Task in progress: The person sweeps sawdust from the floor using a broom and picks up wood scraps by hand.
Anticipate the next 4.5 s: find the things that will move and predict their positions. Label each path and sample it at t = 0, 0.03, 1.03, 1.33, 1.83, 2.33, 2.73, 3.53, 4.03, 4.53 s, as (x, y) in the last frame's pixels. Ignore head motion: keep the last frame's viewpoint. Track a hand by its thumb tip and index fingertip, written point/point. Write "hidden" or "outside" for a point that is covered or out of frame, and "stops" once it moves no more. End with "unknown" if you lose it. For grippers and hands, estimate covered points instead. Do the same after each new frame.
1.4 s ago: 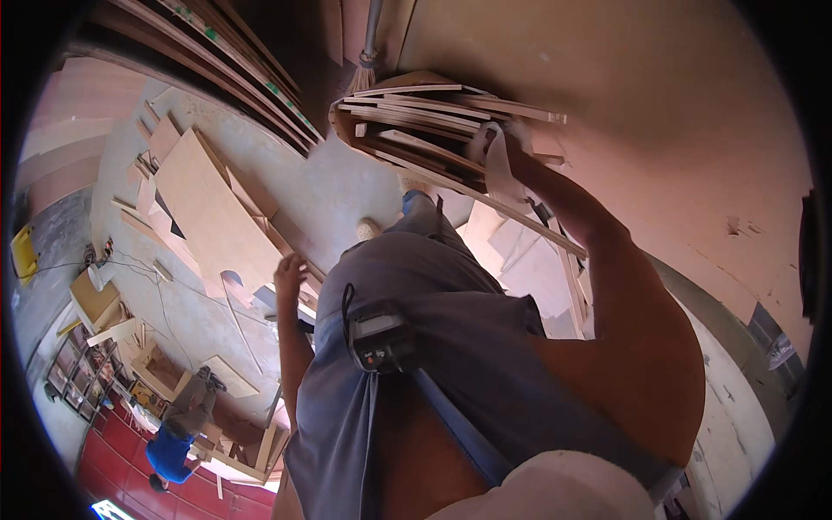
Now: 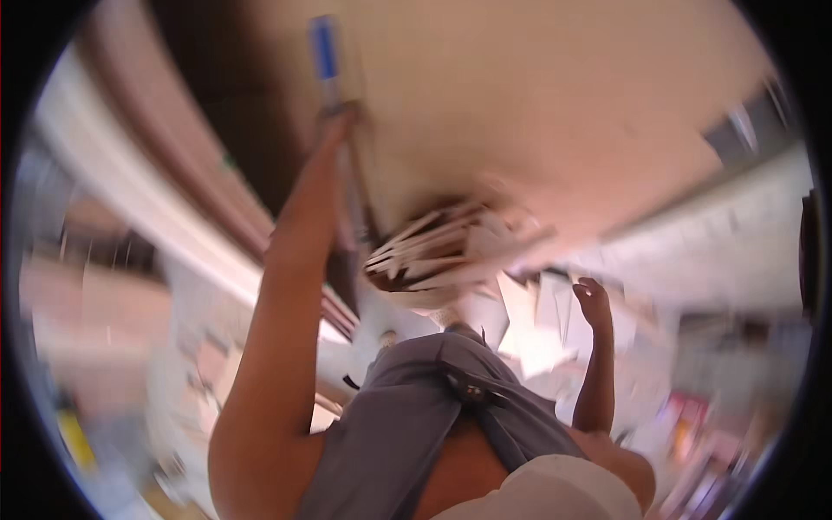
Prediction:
straw broom with blue grip: (346, 149) (347, 153) (389, 315) (521, 409) (616, 499) (629, 452) (649, 472) (646, 492) (656, 483) (685, 415)
left hand: (356, 105)/(357, 108) (353, 110)/(356, 114) (449, 357)/(441, 358) (552, 465)/(551, 456) (625, 506)/(628, 503) (643, 456)/(644, 448) (663, 474)/(663, 469) (658, 504)/(660, 499) (671, 492)/(672, 488) (698, 419)/(698, 415)
right hand: (575, 286)/(580, 280) (574, 312)/(580, 307) (537, 478)/(539, 475) outside unknown

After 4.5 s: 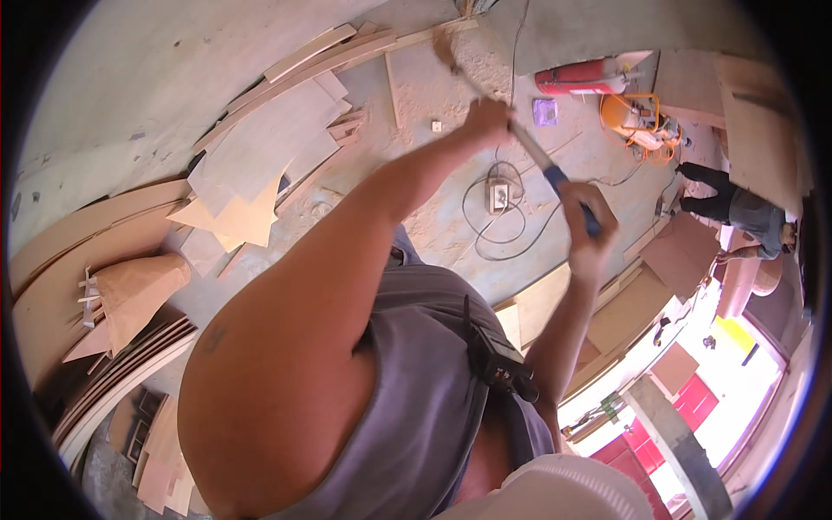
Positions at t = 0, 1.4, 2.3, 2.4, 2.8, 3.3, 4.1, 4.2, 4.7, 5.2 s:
straw broom with blue grip: (512, 126) (565, 186) (612, 210) (614, 165) (563, 203) (541, 94) (555, 126) (572, 143) (542, 148) (563, 113)
left hand: (519, 133)/(509, 124) (554, 199)/(550, 190) (596, 225)/(588, 212) (602, 181)/(590, 169) (550, 224)/(544, 212) (538, 110)/(532, 102) (556, 151)/(546, 141) (569, 173)/(559, 161) (545, 171)/(539, 160) (565, 118)/(552, 111)
right hand: (576, 210)/(573, 205) (664, 262)/(656, 266) (726, 404)/(706, 403) (717, 328)/(698, 335) (707, 319)/(692, 326) (648, 160)/(639, 162) (674, 170)/(660, 186) (739, 254)/(716, 261) (708, 195)/(696, 209) (716, 253)/(708, 257)

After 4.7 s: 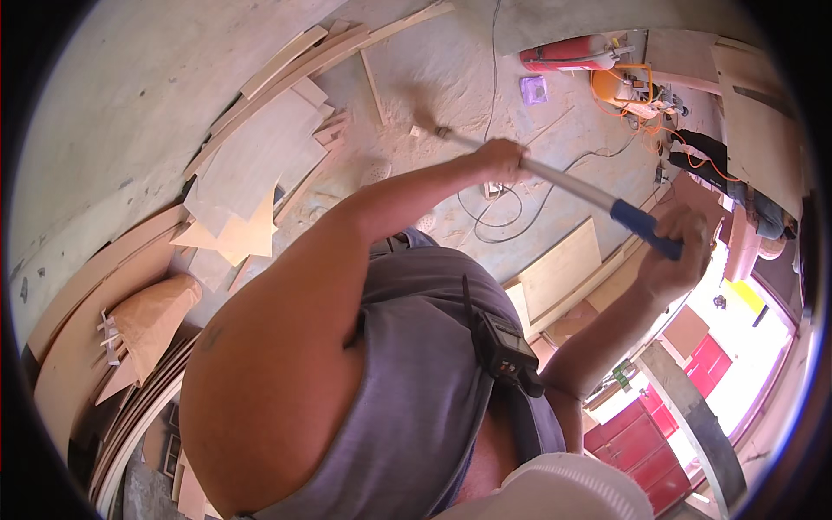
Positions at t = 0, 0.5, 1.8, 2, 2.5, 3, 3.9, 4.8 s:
straw broom with blue grip: (523, 162) (540, 134) (520, 323) (539, 294) (559, 321) (550, 329) (579, 295) (608, 333)
left hand: (530, 174)/(524, 162) (547, 123)/(533, 117) (528, 286)/(522, 278) (544, 249)/(537, 236) (565, 283)/(554, 274) (541, 294)/(530, 288) (575, 273)/(566, 262) (605, 333)/(603, 324)
right hand: (696, 228)/(680, 242) (696, 292)/(688, 293) (644, 425)/(641, 419) (614, 402)/(610, 399) (649, 425)/(645, 417) (618, 390)/(614, 388) (640, 366)/(636, 365) (666, 431)/(665, 423)

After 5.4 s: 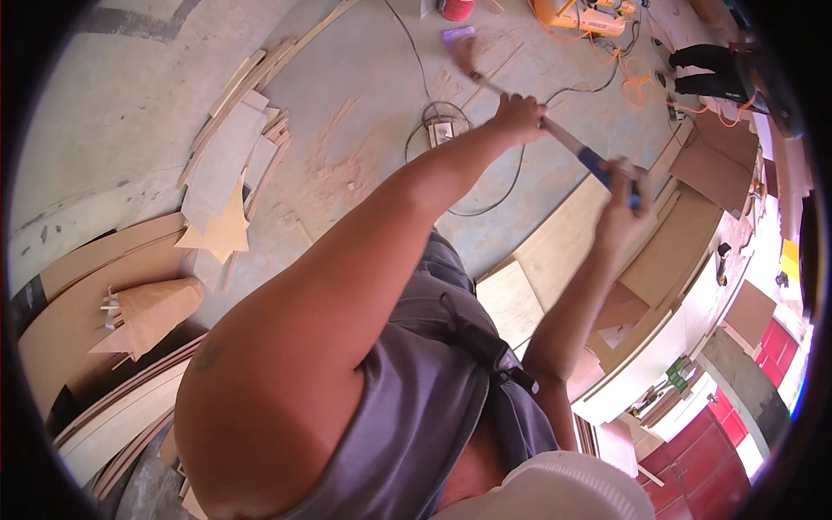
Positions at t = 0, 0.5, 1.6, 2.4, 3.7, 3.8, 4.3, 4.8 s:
straw broom with blue grip: (541, 121) (601, 132) (432, 57) (293, 24) (420, 102) (415, 110) (395, 204) (361, 204)
purple plastic packet: (458, 39) (391, 99) stops
left hand: (546, 131)/(541, 118) (603, 146)/(598, 136) (475, 74)/(460, 67) (328, 33)/(320, 44) (383, 110)/(378, 103) (380, 114)/(376, 105) (358, 188)/(367, 173) (327, 199)/(333, 187)
right hand: (624, 170)/(619, 174) (726, 197)/(714, 204) (496, 67)/(500, 95) (490, 203)/(488, 208) (285, 271)/(278, 272) (303, 275)/(296, 276) (385, 328)/(384, 322) (428, 315)/(434, 307)

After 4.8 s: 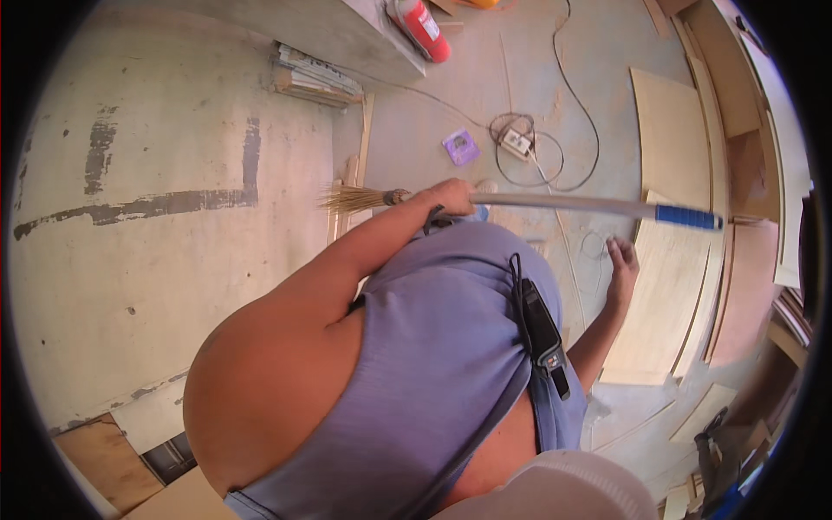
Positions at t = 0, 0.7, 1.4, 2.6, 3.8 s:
straw broom with blue grip: (501, 199) (474, 169) (425, 108) (314, 45) (269, 24)
black extension cord with socket box: (516, 143) (516, 143) (516, 143) (516, 143) (340, 67)
left hand: (472, 211)/(471, 203) (483, 190)/(485, 184) (479, 136)/(473, 129) (318, 69)/(322, 72) (268, 22)/(271, 24)
right hand: (612, 243)/(613, 239) (670, 287)/(667, 235) (431, 108)/(516, 79) outside (260, 6)/(261, 4)

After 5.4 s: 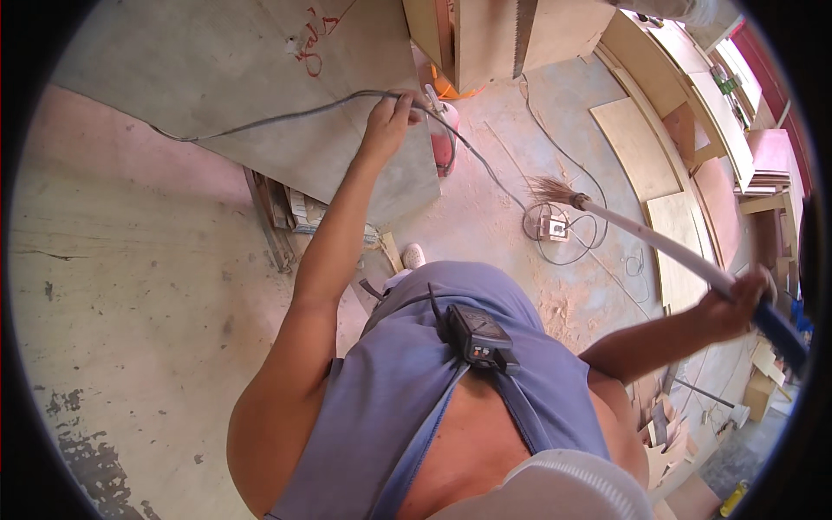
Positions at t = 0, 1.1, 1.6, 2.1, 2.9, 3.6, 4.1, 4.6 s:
straw broom with blue grip: (650, 237) (671, 330) (656, 357) (646, 359) (591, 407) (520, 394) (514, 415) (478, 409)
black extension cord with socket box: (553, 227) (564, 228) (576, 234) (574, 228) (569, 219) (572, 217) (575, 219) (620, 234)
left hand: (409, 95)/(419, 95) (375, 63)/(380, 64) (466, 138)/(464, 135) (527, 192)/(525, 182) (539, 169)/(537, 173) (536, 182)/(532, 183) (561, 185)/(559, 192) (609, 150)/(612, 159)
right hand: (761, 274)/(755, 277) (760, 431)/(751, 427) (721, 359)/(713, 368) (662, 359)/(652, 358) (602, 417)/(591, 412) (504, 393)/(502, 398) (506, 416)/(491, 427) (469, 435)/(468, 443)

